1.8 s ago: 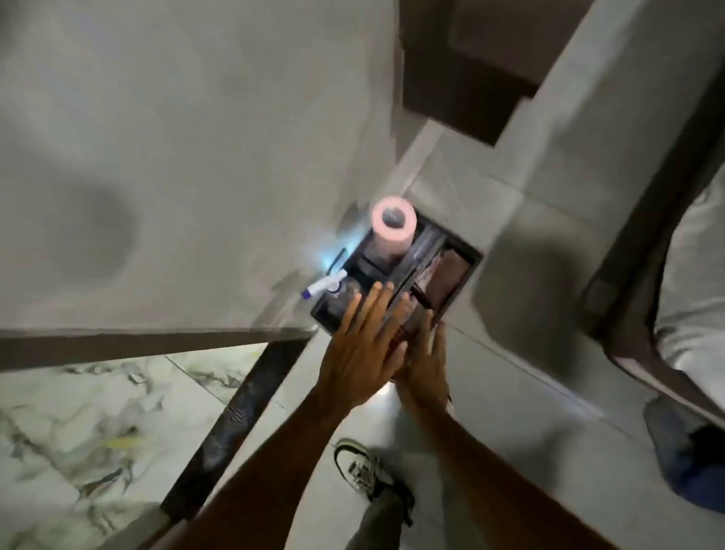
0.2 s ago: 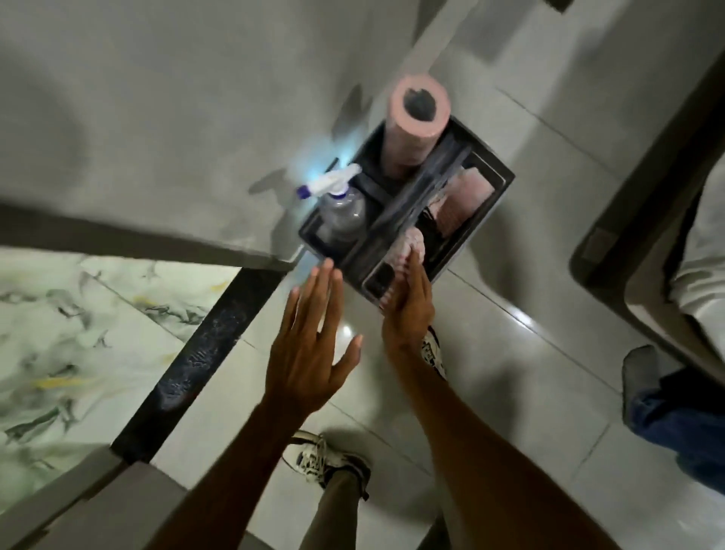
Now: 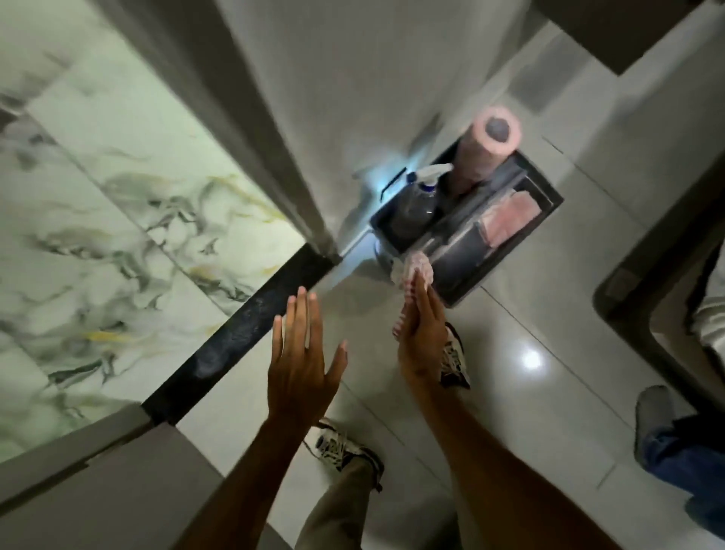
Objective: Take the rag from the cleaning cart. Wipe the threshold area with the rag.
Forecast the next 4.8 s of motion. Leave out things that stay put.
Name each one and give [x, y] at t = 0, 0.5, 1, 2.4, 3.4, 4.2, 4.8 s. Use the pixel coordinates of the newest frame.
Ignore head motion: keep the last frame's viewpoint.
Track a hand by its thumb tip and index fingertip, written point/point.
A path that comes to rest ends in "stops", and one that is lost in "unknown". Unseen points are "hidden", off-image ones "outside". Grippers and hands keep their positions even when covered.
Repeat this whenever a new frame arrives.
pink and white checked rag: [411, 276] [263, 309] [278, 296] [242, 300] [221, 336] [221, 338] [198, 357]
left hand: [343, 340]/[312, 298] [247, 394]/[224, 374] [282, 359]/[266, 347] [279, 365]/[260, 354] [267, 379]/[248, 372] [254, 399]/[233, 399] [249, 403]/[228, 404]
right hand: [412, 299]/[420, 276] [266, 322]/[270, 305] [282, 310]/[281, 295] [248, 310]/[245, 290] [229, 348]/[221, 331] [229, 352]/[222, 335] [207, 368]/[198, 351]

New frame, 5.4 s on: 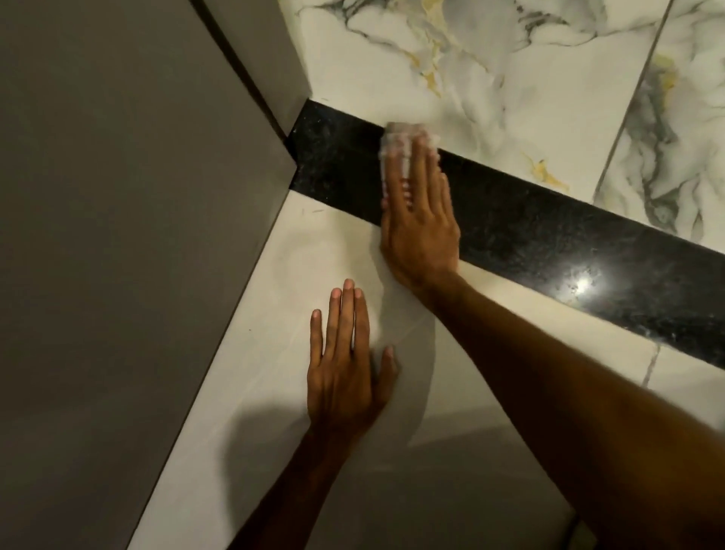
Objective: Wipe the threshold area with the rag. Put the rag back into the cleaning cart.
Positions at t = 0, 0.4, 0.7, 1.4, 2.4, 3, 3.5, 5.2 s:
pink and white checked rag: [406, 154] [434, 144] [331, 180] [448, 160] [563, 177] outside outside hidden
left hand: [386, 341]/[354, 294] [371, 339]/[341, 293] [367, 336]/[339, 293] [365, 335]/[332, 295] [428, 354]/[413, 298] [581, 392]/[606, 337] [616, 398]/[629, 341] unknown
right hand: [390, 199]/[408, 149] [405, 181]/[435, 132] [340, 235]/[329, 178] [425, 200]/[450, 151] [526, 214]/[567, 169] [687, 313]/outside outside unknown

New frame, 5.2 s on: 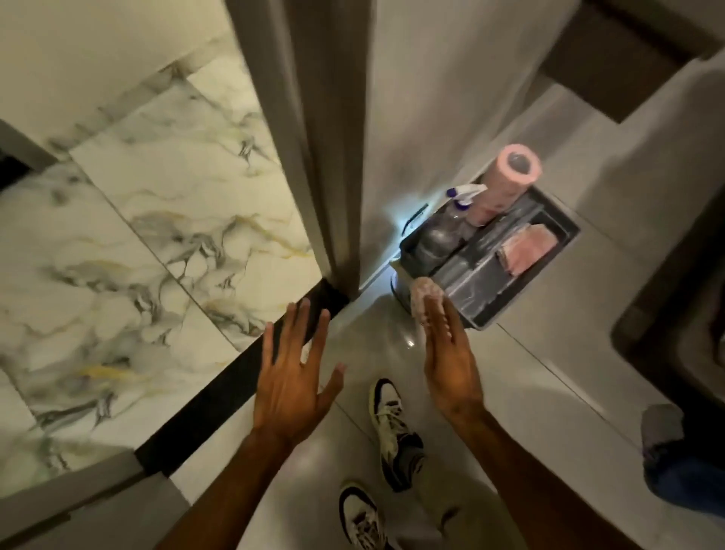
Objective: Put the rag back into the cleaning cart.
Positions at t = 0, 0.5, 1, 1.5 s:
pink and white checked rag: [427, 299] [523, 264] [504, 260] [495, 265]
left hand: [340, 352]/[314, 303] [518, 291]/[508, 251] [501, 251]/[502, 221] [497, 259]/[505, 226]
right hand: [435, 305]/[431, 280] [526, 265]/[520, 259] [496, 261]/[507, 261] [467, 272]/[493, 267]

